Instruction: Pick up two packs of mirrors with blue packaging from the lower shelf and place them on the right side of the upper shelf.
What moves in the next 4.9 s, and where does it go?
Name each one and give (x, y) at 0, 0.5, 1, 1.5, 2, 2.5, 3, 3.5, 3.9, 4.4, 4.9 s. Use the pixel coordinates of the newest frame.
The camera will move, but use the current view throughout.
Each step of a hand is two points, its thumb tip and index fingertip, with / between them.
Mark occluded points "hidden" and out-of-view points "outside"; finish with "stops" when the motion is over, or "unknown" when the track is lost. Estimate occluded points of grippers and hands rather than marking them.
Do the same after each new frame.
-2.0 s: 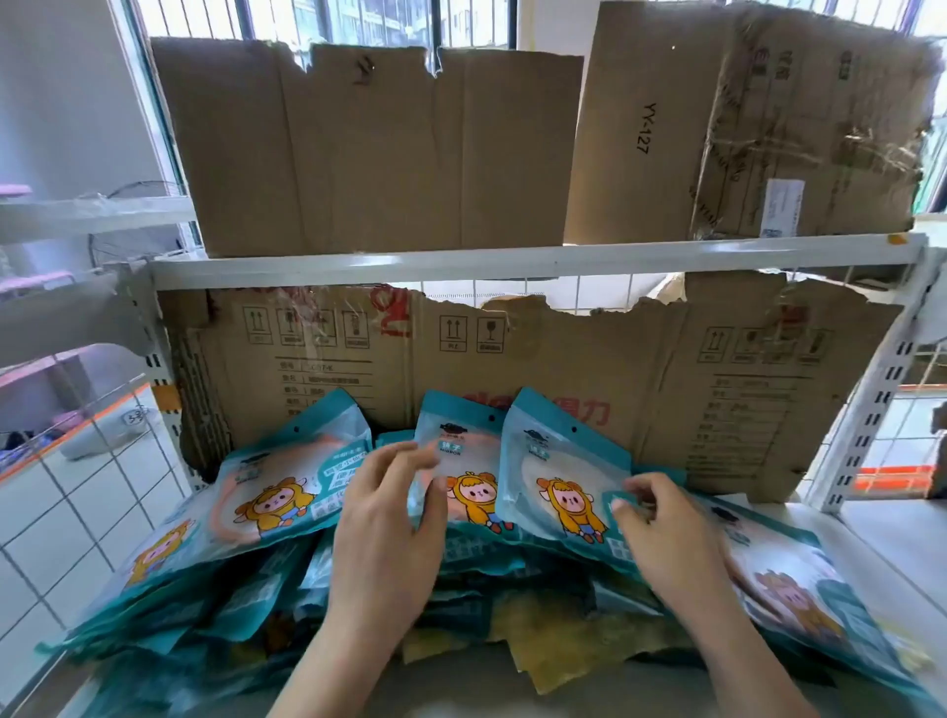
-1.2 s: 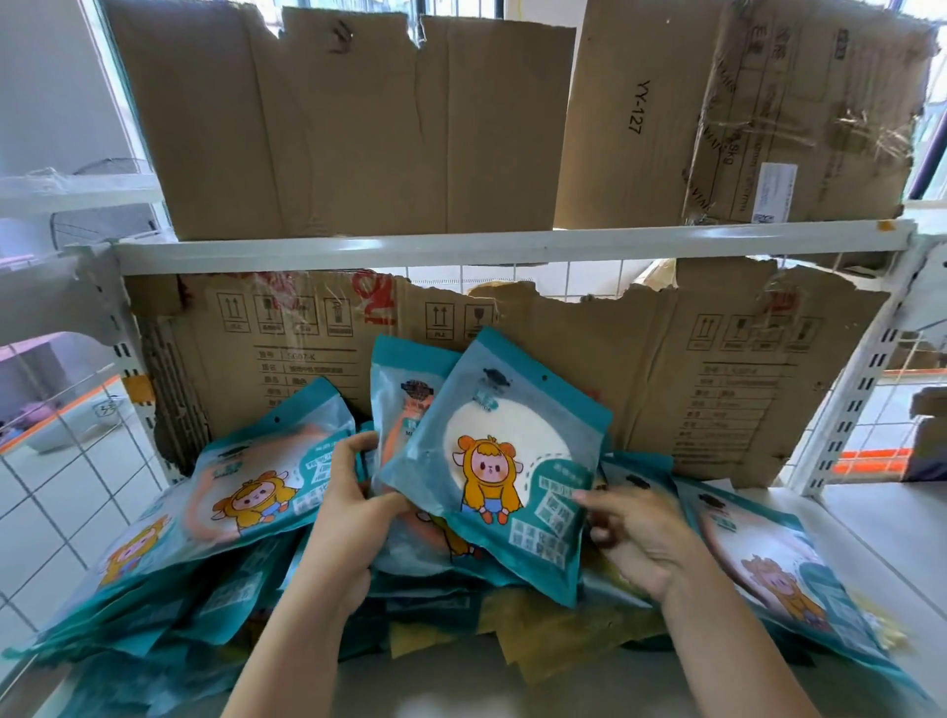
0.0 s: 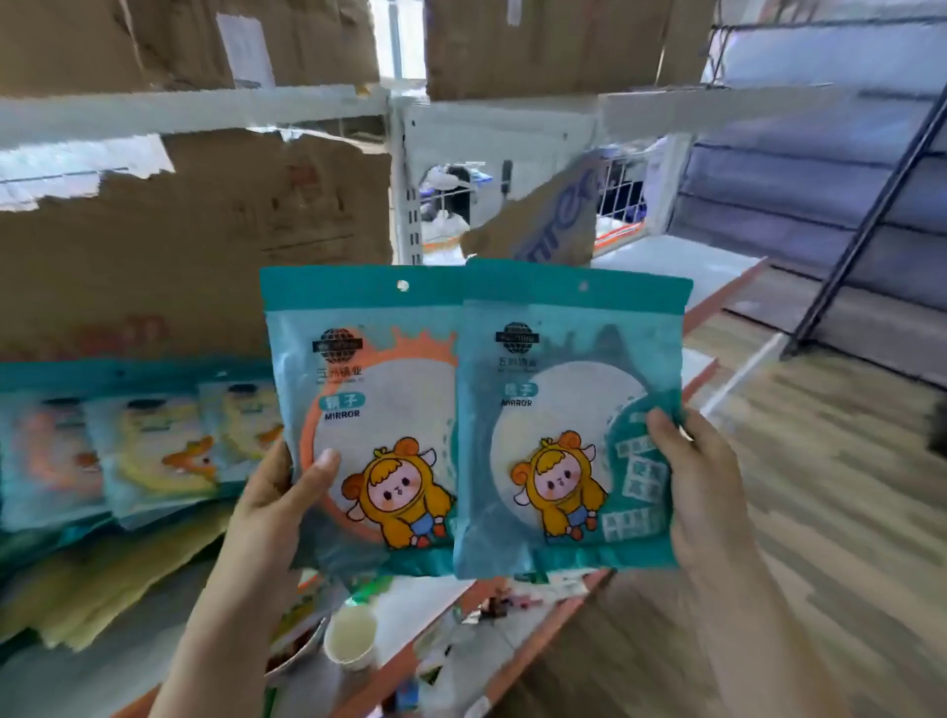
teal pack with orange mirror: (377, 422) (670, 341) (746, 286) (729, 251) (688, 220) (651, 209) (612, 223) (602, 221) (605, 219) (624, 212) (624, 212)
teal pack with grey mirror: (570, 422) (827, 379) (869, 308) (807, 250) (730, 214) (675, 207) (659, 209) (651, 204) stops
left hand: (345, 450)/(338, 423) (646, 358)/(654, 342) (725, 297)/(731, 286) (720, 263)/(721, 243) (683, 236)/(681, 224) (657, 224)/(637, 215) (609, 238)/(593, 239) (602, 241)/(585, 235) (605, 236)/(584, 237) (624, 239)/(605, 235) (666, 270)/(643, 262)
right hand: (643, 410)/(636, 402) (892, 382)/(891, 381) (919, 313)/(914, 313) (838, 250)/(833, 251) (745, 207)/(743, 205) (690, 207)/(688, 201) (672, 213)/(676, 208) (662, 211)/(665, 208) (664, 212)/(667, 208) (668, 234)/(672, 230) (675, 263)/(660, 256)

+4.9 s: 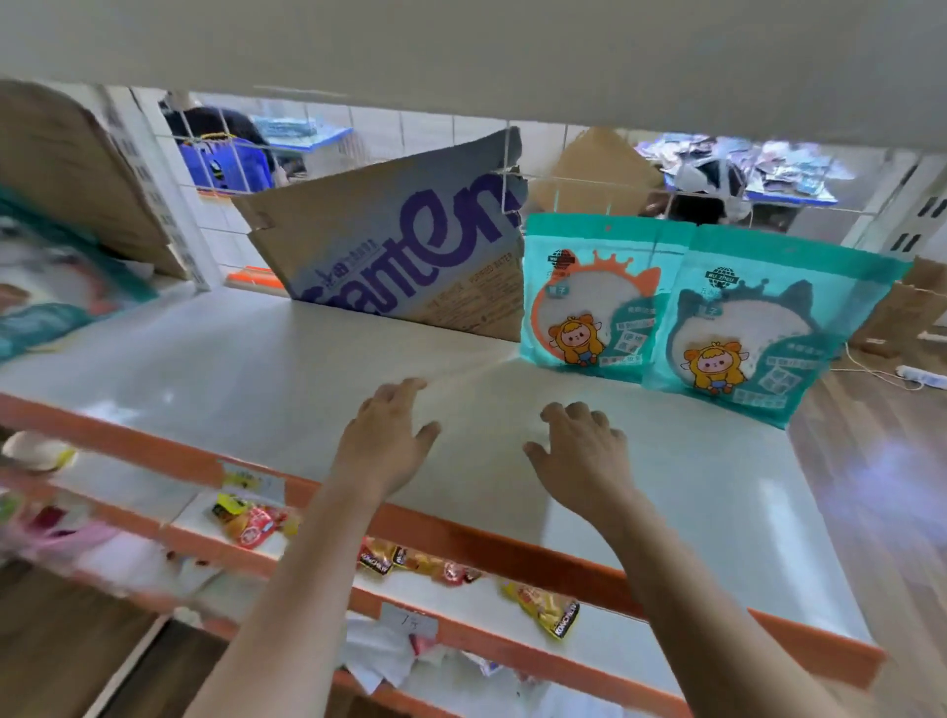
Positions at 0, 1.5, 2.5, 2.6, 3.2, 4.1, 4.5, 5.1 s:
teal pack with yellow mirror: hidden (10, 247) (10, 247) (4, 237) outside (131, 278) (251, 309) (481, 305)
teal pack with orange mirror: (52, 289) (52, 289) (29, 275) (31, 270) (32, 255) (175, 341) (303, 401) (594, 384)
left hand: (439, 416)/(425, 374) outside outside outside outside (61, 257)/(65, 246) (203, 282)/(192, 273) (439, 281)/(438, 275)
right hand: (526, 432)/(544, 404) outside/(5, 322) (47, 301)/(99, 281) (44, 294)/(100, 278) (65, 268)/(77, 260) (216, 389)/(204, 385) (338, 470)/(337, 465) (638, 447)/(623, 440)

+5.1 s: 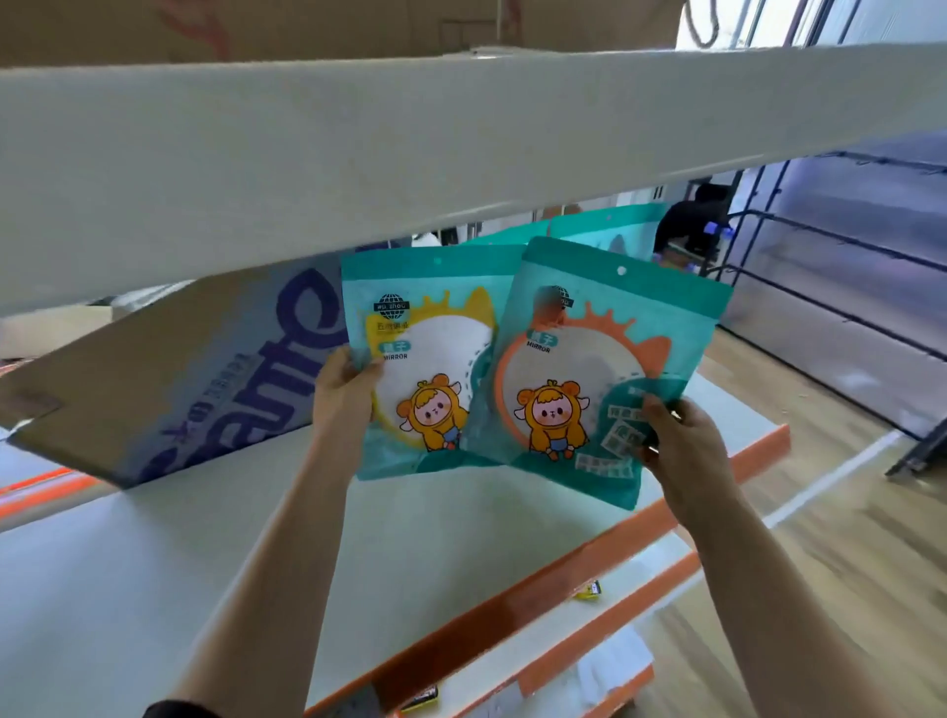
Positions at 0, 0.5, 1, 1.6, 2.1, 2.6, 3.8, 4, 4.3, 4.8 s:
teal pack with yellow mirror: (425, 363) (480, 343) (505, 331) (505, 319) (498, 315) stops
teal pack with orange mirror: (592, 370) (632, 334) (630, 304) (618, 289) (607, 282) stops
left hand: (376, 361)/(377, 355) (438, 346)/(436, 342) (477, 343)/(464, 338) (493, 354)/(470, 351) (492, 360)/(435, 342) (507, 395)/(457, 371) outside unknown
right hand: (643, 398)/(630, 399) (676, 347)/(662, 347) (666, 305)/(654, 308) (629, 323)/(647, 295) (630, 329)/(649, 283) (615, 364)/(616, 317) outside outside outside outside

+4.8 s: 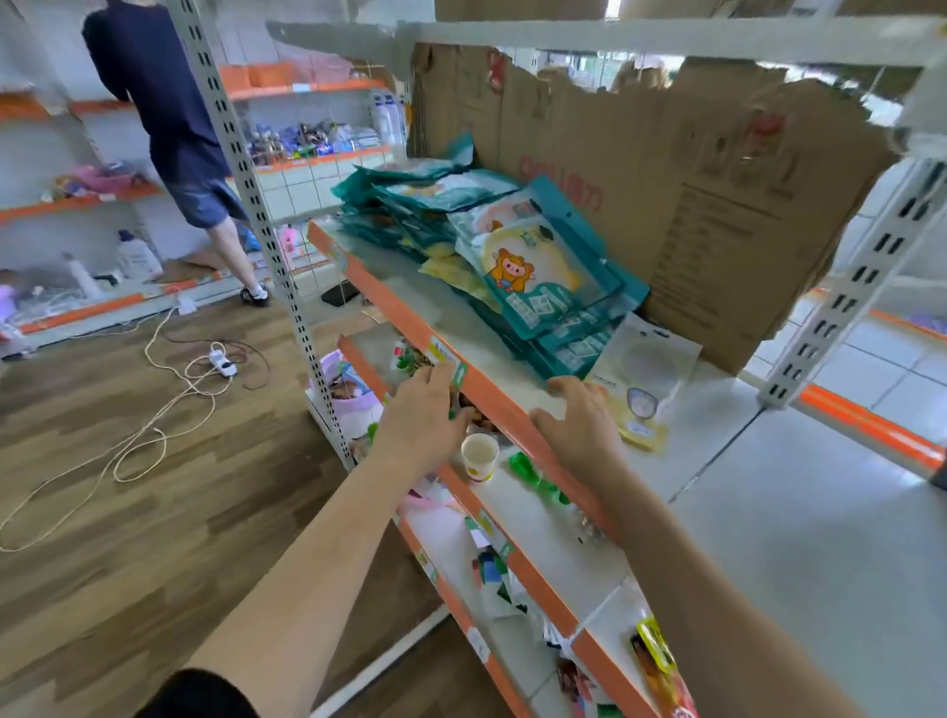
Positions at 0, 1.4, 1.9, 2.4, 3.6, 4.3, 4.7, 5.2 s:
teal pack with yellow mirror: (540, 266) (555, 287) (535, 247) (530, 240) (862, 493) outside outside outside
teal pack with grey mirror: hidden hidden (609, 313) (642, 292) outside hidden hidden hidden
left hand: (471, 403)/(452, 357) (546, 274)/(543, 210) (526, 213)/(524, 198) (518, 214)/(516, 203) (811, 441)/(831, 413) outside outside outside
right hand: (533, 407)/(548, 377) (585, 313)/(586, 321) (585, 299)/(582, 297) (631, 295)/(633, 287) outside unknown

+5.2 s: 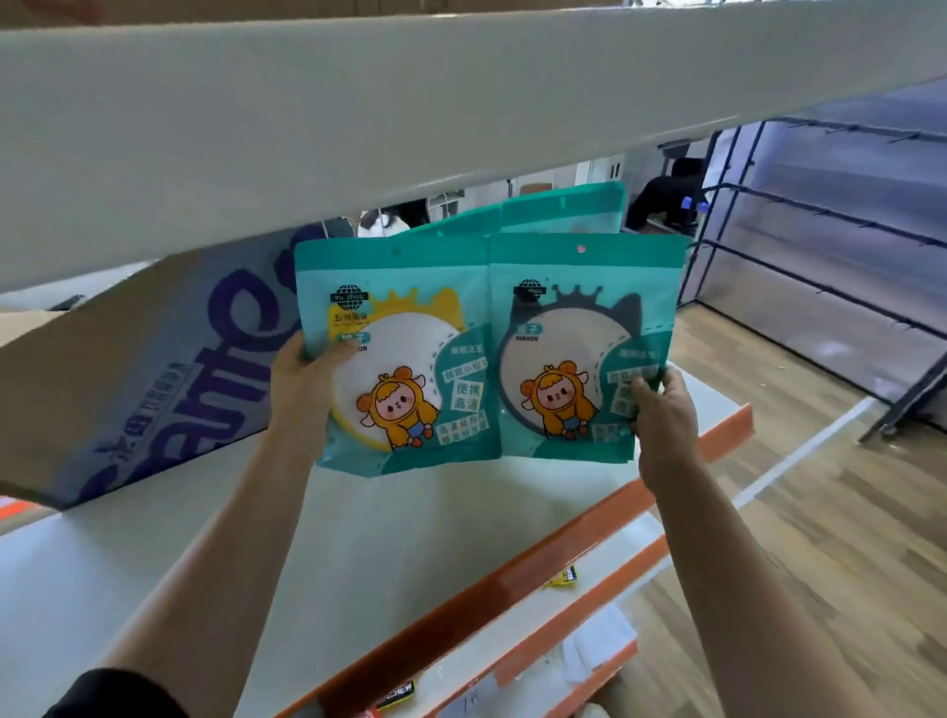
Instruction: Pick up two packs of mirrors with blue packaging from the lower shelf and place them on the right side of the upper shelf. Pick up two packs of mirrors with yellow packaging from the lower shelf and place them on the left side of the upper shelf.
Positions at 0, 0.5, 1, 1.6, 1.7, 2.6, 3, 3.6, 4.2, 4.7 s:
teal pack with yellow mirror: (402, 355) (459, 307) (476, 310) (465, 305) (463, 308) stops
teal pack with grey mirror: (583, 348) (603, 283) (594, 278) (576, 271) (577, 270) (569, 281) stops
left hand: (353, 342)/(346, 327) (418, 308)/(416, 296) (450, 306)/(424, 301) (435, 332)/(400, 328) (436, 341)/(398, 340) (452, 398)/(390, 369) (300, 559)/(232, 543) outside unknown
right hand: (633, 377)/(627, 369) (641, 301)/(634, 295) (609, 300)/(614, 291) (587, 302)/(606, 282) (590, 305)/(610, 285) (574, 375)/(585, 353) (419, 498)/(424, 452) outside outside outside

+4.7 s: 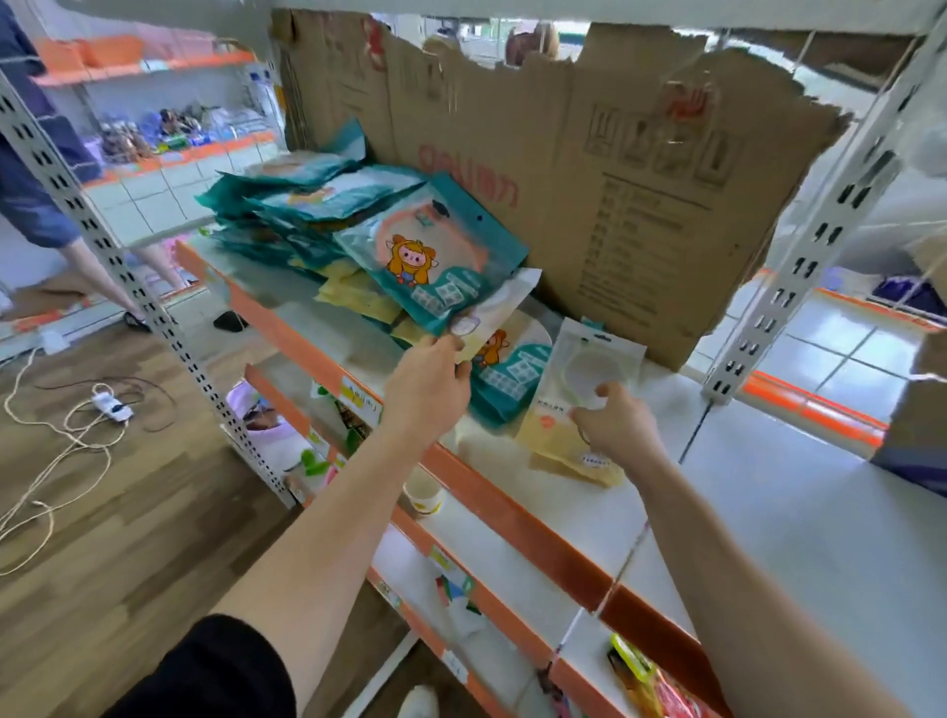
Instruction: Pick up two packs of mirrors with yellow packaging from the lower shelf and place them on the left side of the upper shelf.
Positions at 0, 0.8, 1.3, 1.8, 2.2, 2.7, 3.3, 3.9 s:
yellow-white pack with pink mirror: (488, 314) (499, 300) (493, 313) (482, 331) (526, 327) (814, 496) outside outside
yellow-white pack with green mirror: (582, 397) (537, 379) (529, 374) (546, 390) (635, 395) outside outside outside
left hand: (466, 357)/(458, 338) (484, 328)/(504, 315) (503, 330)/(474, 292) (483, 309)/(478, 294) (514, 307)/(522, 298) (787, 459)/(784, 455) outside outside
right hand: (569, 408)/(594, 388) (567, 364)/(589, 371) (543, 376)/(559, 375) (569, 382)/(582, 377) (669, 399)/(688, 390) outside outside outside

